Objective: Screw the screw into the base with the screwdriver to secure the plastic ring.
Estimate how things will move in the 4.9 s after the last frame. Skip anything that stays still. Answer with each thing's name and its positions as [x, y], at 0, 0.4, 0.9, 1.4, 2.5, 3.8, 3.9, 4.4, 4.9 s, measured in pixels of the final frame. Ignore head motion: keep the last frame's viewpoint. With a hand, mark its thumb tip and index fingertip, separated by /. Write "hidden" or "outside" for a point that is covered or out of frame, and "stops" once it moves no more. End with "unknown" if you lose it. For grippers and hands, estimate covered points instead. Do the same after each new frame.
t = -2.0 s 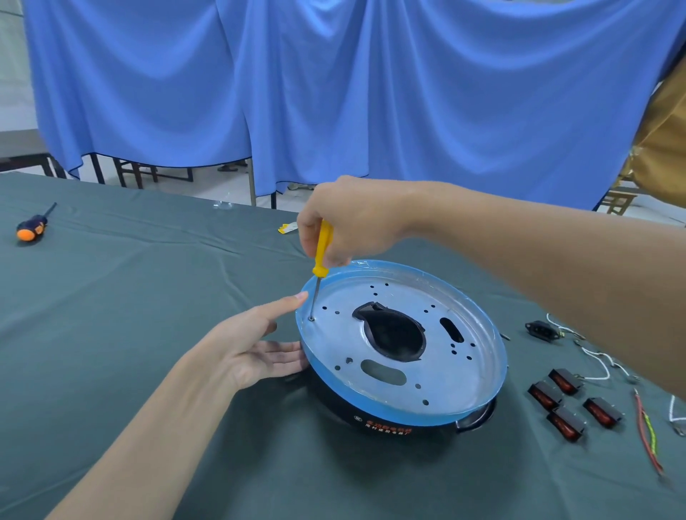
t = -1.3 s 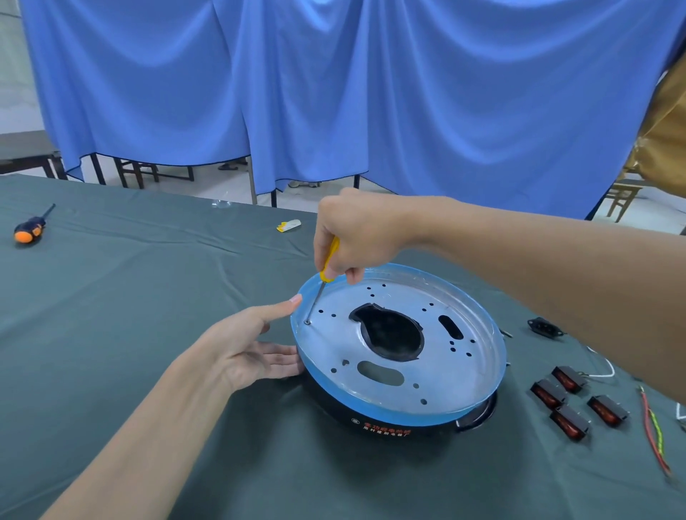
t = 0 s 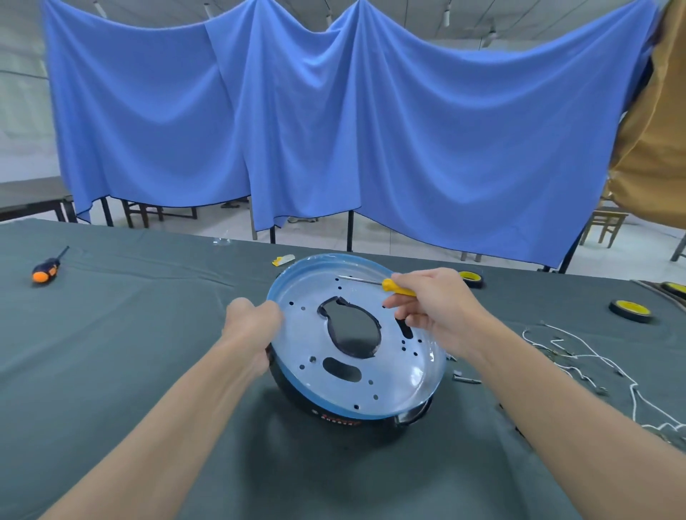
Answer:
yellow-handled screwdriver: [386, 284] [426, 288] [428, 328] [430, 326] [481, 327] [457, 361] [456, 367] [436, 394] [434, 393]
round blue metal base with black plastic ring: [355, 338] [351, 339] [346, 342] [344, 343] [310, 310] [328, 369] [328, 370] [321, 363] [317, 363]
left hand: [273, 320]/[268, 317] [268, 318]/[260, 311] [269, 317]/[265, 313] [270, 319]/[262, 317] [285, 322]/[312, 319] [365, 396]/[347, 374] [361, 393]/[344, 378] [356, 378]/[333, 386] [419, 357]/[388, 319]
right hand: [392, 277]/[387, 291] [425, 276]/[416, 282] [427, 313]/[418, 318] [429, 313]/[418, 315] [463, 321]/[455, 320] [454, 351]/[452, 352] [453, 356]/[452, 357] [435, 391]/[440, 388] [433, 379]/[432, 380]

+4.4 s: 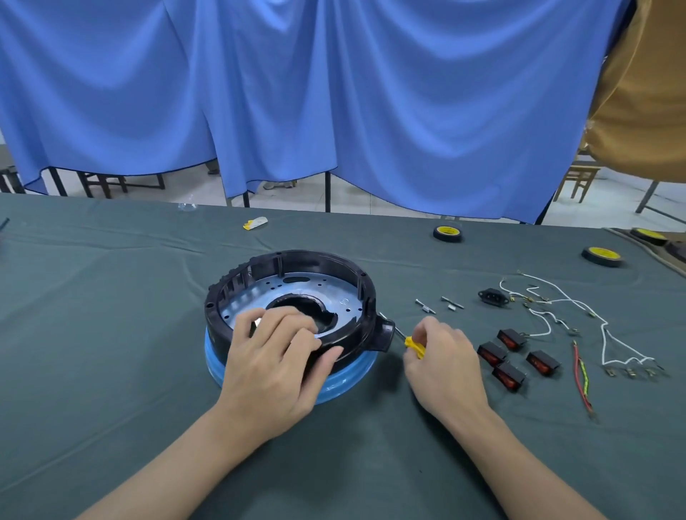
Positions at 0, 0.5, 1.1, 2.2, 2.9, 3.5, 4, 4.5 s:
yellow-handled screwdriver: [411, 343] [409, 342] [407, 340] [379, 356] [379, 356] [379, 356] hidden hidden
round blue metal base with black plastic ring: [293, 323] [291, 324] [278, 323] [269, 311] [268, 305] stops
small metal nut: hidden hidden hidden [435, 326] [382, 308] [325, 289] [308, 301] hidden
left hand: [330, 335]/[307, 346] [396, 311]/[364, 275] [356, 319]/[359, 281] [337, 314]/[330, 302] [330, 299]/[311, 315] [304, 312]/[292, 298] stops
right hand: [413, 344]/[418, 340] [411, 332]/[411, 333] [411, 344]/[406, 338] [443, 321]/[428, 323] [403, 316]/[401, 319] [327, 292]/[320, 291] [314, 299]/[307, 299] [327, 307]/[309, 302]

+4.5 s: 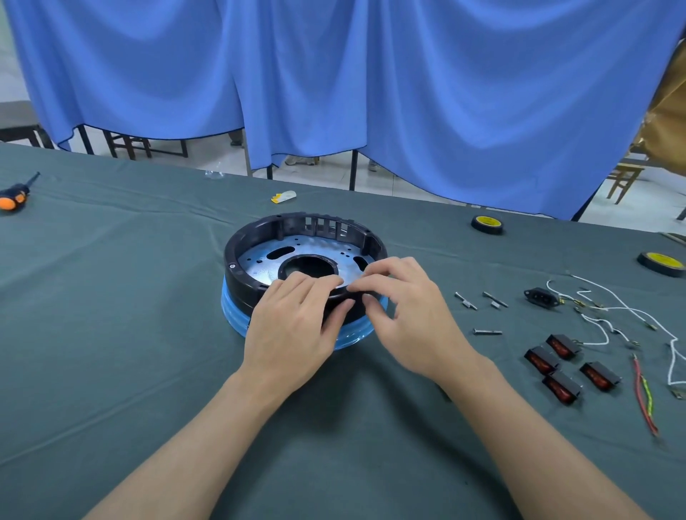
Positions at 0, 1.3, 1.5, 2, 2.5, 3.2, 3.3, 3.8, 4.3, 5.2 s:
yellow-handled screwdriver: hidden hidden hidden hidden [475, 385] [488, 339] [493, 341] [479, 324] [510, 302] [501, 305]
round blue metal base with black plastic ring: [305, 281] [310, 282] [312, 284] [311, 283] [314, 260] [368, 218] [371, 220] [350, 276] [347, 281] [349, 285]
left hand: [344, 296]/[332, 283] [368, 330]/[343, 253] [366, 338]/[344, 247] [330, 348]/[325, 274] [341, 318]/[328, 241] [339, 155]/[310, 161] [316, 152]/[300, 180] [277, 243]/[285, 271] [277, 252]/[284, 276] [271, 251]/[284, 279]
right hand: [367, 293]/[348, 286] [379, 307]/[371, 303] [373, 315]/[358, 311] [371, 307]/[357, 305] [415, 297]/[413, 312] [432, 283]/[432, 298] [441, 270]/[440, 296] [440, 291]/[438, 289] [469, 321]/[472, 324] [474, 323]/[468, 326]

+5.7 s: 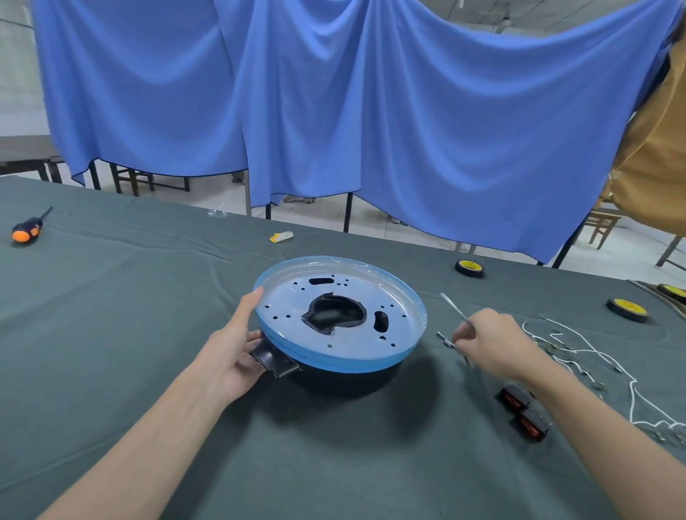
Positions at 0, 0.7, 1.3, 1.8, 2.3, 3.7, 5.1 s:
yellow-handled screwdriver: [469, 323] [331, 259] [307, 266] [314, 280] [311, 284] [305, 303] [308, 310]
round blue metal base with black plastic ring: [339, 321] [339, 322] [348, 328] [356, 336] [359, 338] [363, 337] [365, 336]
long silver screw: [465, 357] [294, 284] [278, 297] [286, 312] [287, 317] hidden hidden
left hand: [271, 290]/[277, 316] [271, 289]/[279, 320] [280, 295]/[284, 332] [285, 305]/[294, 353] [285, 313]/[291, 362] stops
right hand: [462, 345]/[456, 351] [304, 274]/[302, 277] [286, 284]/[285, 289] [295, 299]/[292, 303] [296, 303]/[290, 310] [294, 320]/[289, 328] [291, 320]/[307, 331]

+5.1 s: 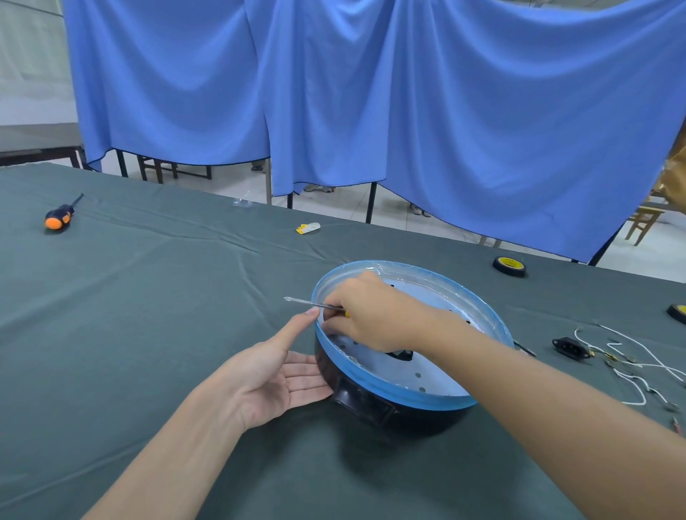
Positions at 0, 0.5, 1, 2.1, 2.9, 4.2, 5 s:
yellow-handled screwdriver: [345, 311] [351, 312] [345, 312] [379, 265] [348, 281] [349, 312] [352, 312]
round blue metal base with black plastic ring: [409, 343] [409, 344] [409, 344] [412, 347] [408, 351] [415, 367] [415, 370]
long silver screw: hidden hidden hidden [331, 340] [332, 343] [341, 376] [339, 374]
left hand: [327, 319]/[326, 366] [325, 319]/[325, 365] [326, 320]/[324, 366] [330, 330]/[328, 378] [330, 329]/[331, 378] [342, 339]/[322, 407] [356, 345]/[355, 338]
right hand: [328, 321]/[344, 334] [330, 326]/[341, 332] [326, 321]/[351, 335] [380, 225]/[376, 212] [344, 245]/[333, 227] [330, 275]/[346, 284] [317, 266]/[355, 280]

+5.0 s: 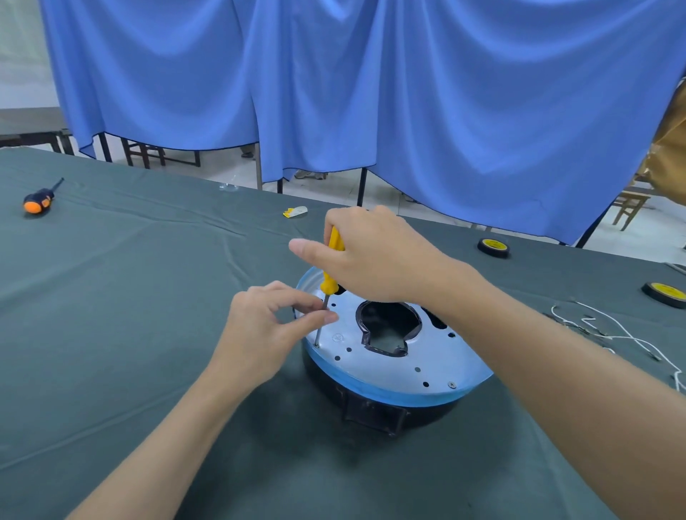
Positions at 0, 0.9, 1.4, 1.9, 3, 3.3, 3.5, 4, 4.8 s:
left hand: [335, 319]/[332, 311] [330, 315]/[327, 333] [321, 308]/[336, 323] [331, 314]/[336, 320] [331, 304]/[338, 311] [328, 300]/[339, 313] [332, 310]/[333, 313] [332, 306]/[338, 316] [332, 310]/[334, 323]
right hand: [294, 241]/[332, 255] [289, 253]/[311, 250] [302, 265]/[302, 254] [297, 261]/[321, 259] [301, 262]/[312, 257] [299, 269]/[294, 252] [288, 254]/[318, 257] [283, 259]/[310, 256] [290, 256]/[321, 261]

